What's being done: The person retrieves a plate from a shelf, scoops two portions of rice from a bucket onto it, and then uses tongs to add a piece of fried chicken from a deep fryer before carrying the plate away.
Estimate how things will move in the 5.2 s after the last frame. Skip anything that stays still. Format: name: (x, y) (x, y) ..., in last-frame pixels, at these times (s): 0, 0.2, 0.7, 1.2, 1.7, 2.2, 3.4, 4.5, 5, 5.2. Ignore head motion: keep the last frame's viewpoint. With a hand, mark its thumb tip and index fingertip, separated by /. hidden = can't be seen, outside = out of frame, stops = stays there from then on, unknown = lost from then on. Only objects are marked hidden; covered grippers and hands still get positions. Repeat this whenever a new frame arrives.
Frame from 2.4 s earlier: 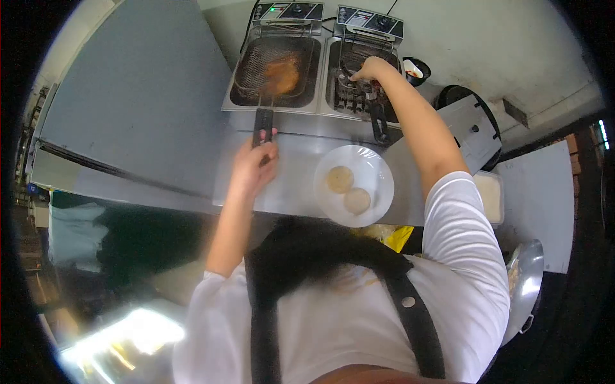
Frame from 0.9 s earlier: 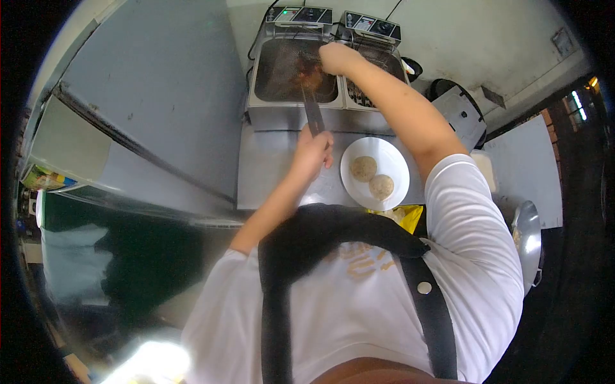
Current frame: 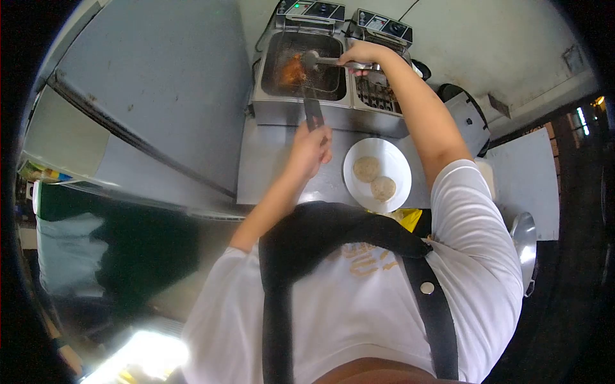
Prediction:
fried chicken leg quarter: (293, 70) (293, 70) (292, 74) (302, 57) (313, 32) (336, 22) (331, 29) (380, 28) (373, 32) (369, 31)
metal tongs: (338, 62) (337, 62) (323, 61) (339, 52) (339, 37) (357, 29) (351, 45) (397, 57) (387, 60) (383, 59)
wire fryer basket with black handle: (306, 67) (308, 68) (304, 68) (320, 54) (308, 65) (307, 56) stops
left hand: (329, 126)/(324, 118) (332, 128)/(329, 118) (335, 132)/(331, 124) (334, 134)/(331, 129) (320, 125)/(318, 118) (312, 92)/(314, 89) outside (314, 3)/(329, 3) (329, 9)/(325, 2) (329, 11)/(329, 4)
right hand: (339, 61)/(346, 64) (333, 56)/(341, 64) (312, 58)/(325, 63) (340, 49)/(342, 55) (353, 49)/(356, 38) (365, 42)/(371, 35) (352, 49)/(350, 52) (400, 69)/(400, 67) (391, 72)/(390, 70) (387, 70)/(387, 68)

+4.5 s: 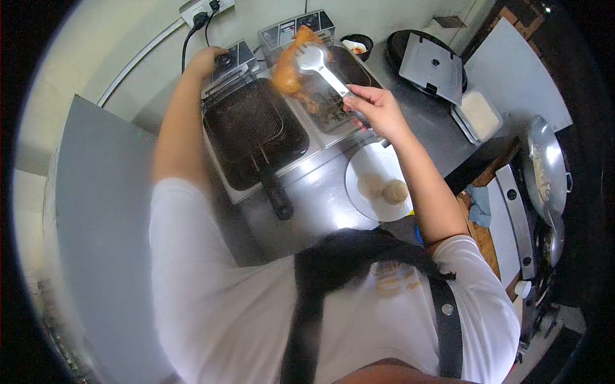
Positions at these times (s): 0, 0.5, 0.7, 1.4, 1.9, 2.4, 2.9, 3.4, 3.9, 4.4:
fried chicken leg quarter: (293, 69) (288, 72) (284, 73) (283, 74) (238, 108) (244, 141) (238, 145) (238, 145) (241, 139) (227, 122)
metal tongs: (333, 82) (325, 87) (320, 88) (313, 88) (261, 102) (252, 100) (245, 98) (245, 103) (246, 108) (234, 81)
left hand: (211, 62)/(226, 49) (230, 57)/(221, 52) (232, 58)/(226, 50) (218, 60)/(217, 85) (266, 184)/(281, 187) (266, 205)/(282, 199) (312, 293)/(306, 290) (316, 301)/(312, 301) (314, 303)/(310, 303) (275, 228)/(287, 212)
right hand: (346, 98)/(343, 88) (338, 102)/(334, 93) (333, 102)/(330, 92) (322, 101)/(320, 91) (272, 111)/(270, 98) (251, 113)/(247, 107) (252, 87)/(249, 77) (271, 117)/(265, 110) (241, 94)/(241, 91) (245, 68)/(238, 60)

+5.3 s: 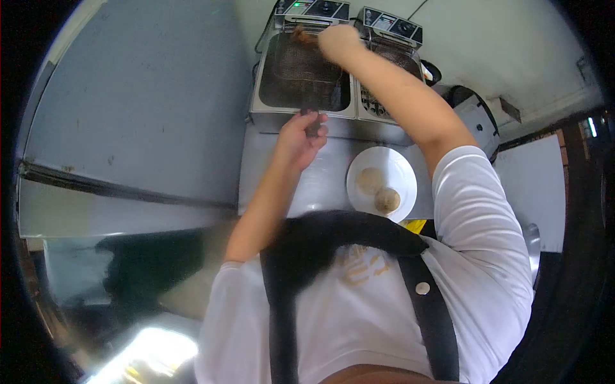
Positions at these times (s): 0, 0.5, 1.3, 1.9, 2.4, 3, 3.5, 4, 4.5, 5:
fried chicken leg quarter: (306, 36) (299, 67) (304, 71) (305, 52) (314, 52) (306, 40) (306, 44) (409, 96) (477, 153) (415, 188)
metal tongs: (334, 38) (335, 49) (328, 51) (332, 40) (347, 43) (350, 38) (341, 40) (442, 111) (497, 176) (444, 185)
wire fryer basket with black handle: (307, 60) (307, 60) (302, 60) (306, 64) (307, 67) (307, 66) (313, 71) stops
left hand: (314, 112)/(314, 111) (314, 117)/(313, 114) (314, 124)/(316, 119) (316, 122)/(317, 119) (316, 122)/(313, 120) (315, 125)/(314, 123) (309, 143)/(312, 134) (347, 205)/(334, 185) (358, 207)/(348, 186) (348, 196)/(343, 173)
right hand: (330, 45)/(330, 43) (343, 47)/(347, 36) (336, 44)/(333, 43) (355, 36)/(353, 32) (376, 56)/(375, 46) (368, 59)/(366, 52) (361, 56)/(358, 49) (495, 97)/(490, 106) (507, 186)/(501, 185) (461, 192)/(452, 188)

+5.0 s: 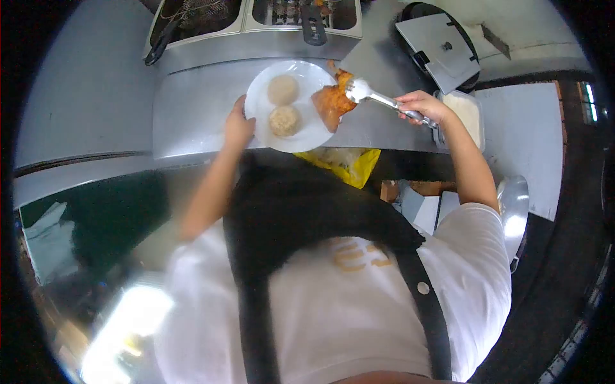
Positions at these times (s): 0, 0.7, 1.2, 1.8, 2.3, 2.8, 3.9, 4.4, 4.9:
white round plate: (292, 106) (284, 97) (291, 104) (289, 104) (291, 106) (281, 109) (272, 109) (286, 113) (278, 140)
fried chicken leg quarter: (333, 100) (312, 110) (311, 115) (315, 112) (318, 110) (301, 111) (295, 110) (307, 115) (294, 127)
metal tongs: (386, 101) (363, 105) (359, 112) (358, 101) (378, 112) (361, 111) outside hidden hidden
left hand: (253, 116)/(244, 92) (237, 94)/(240, 68) (241, 101)/(246, 73) (240, 100)/(244, 72) (235, 103)/(238, 73) (237, 108)/(239, 82) (220, 102)/(222, 93) (233, 105)/(236, 98) (234, 169)/(243, 157)
right hand: (401, 105)/(392, 102) (382, 102)/(371, 102) (377, 112)/(366, 112) (369, 96)/(378, 109) (387, 114)/(389, 119) (366, 121)/(371, 122) (383, 70)/(371, 74) (337, 111)/(330, 108) (311, 102)/(305, 101)

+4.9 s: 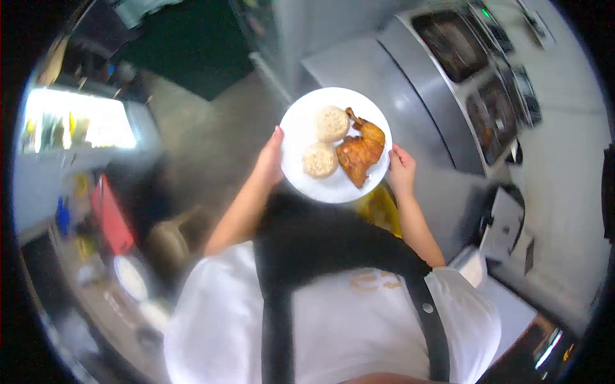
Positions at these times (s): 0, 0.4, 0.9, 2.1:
white round plate: (335, 145) (249, 162) (341, 117) (296, 22)
fried chicken leg quarter: (360, 151) (266, 147) (356, 98) (313, 15)
left hand: (279, 124)/(294, 124) (234, 205)/(243, 192) (314, 161)/(312, 144) (249, 22)/(262, 21)
right hand: (390, 148)/(385, 142) (314, 134)/(308, 133) (366, 66)/(354, 73) (337, 2)/outside

